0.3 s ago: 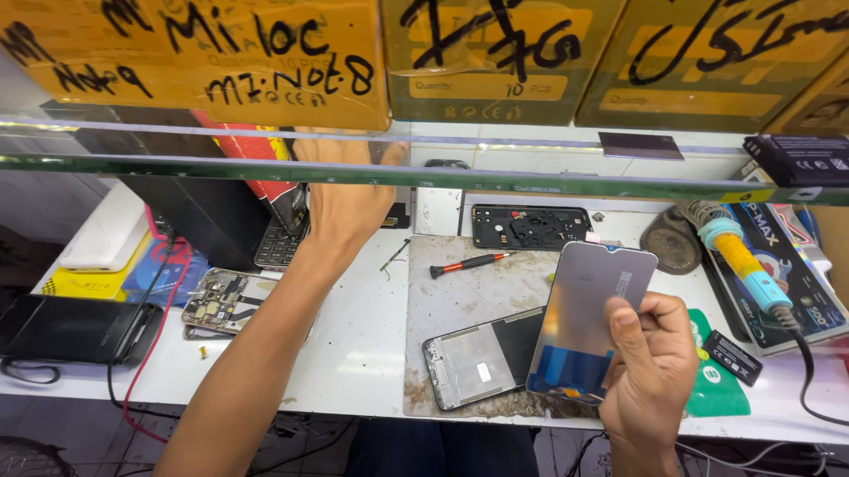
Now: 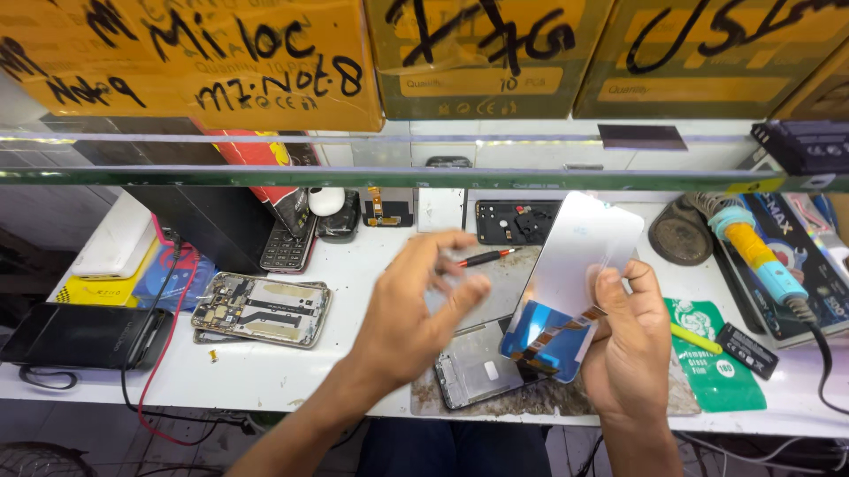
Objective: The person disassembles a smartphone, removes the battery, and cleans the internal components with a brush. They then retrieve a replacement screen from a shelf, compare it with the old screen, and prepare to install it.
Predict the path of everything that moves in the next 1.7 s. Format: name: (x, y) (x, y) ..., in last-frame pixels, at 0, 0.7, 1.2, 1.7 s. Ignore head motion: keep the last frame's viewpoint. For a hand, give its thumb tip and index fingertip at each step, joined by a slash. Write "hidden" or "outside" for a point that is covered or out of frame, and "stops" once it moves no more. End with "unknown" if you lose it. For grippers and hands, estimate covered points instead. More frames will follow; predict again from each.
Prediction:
phone screen with silver back and orange flex cable: (572, 285) (573, 277) (540, 267) (513, 259)
left hand: (483, 286)/(467, 243) (495, 391)/(504, 333) (469, 361)/(476, 326) (452, 348)/(459, 319)

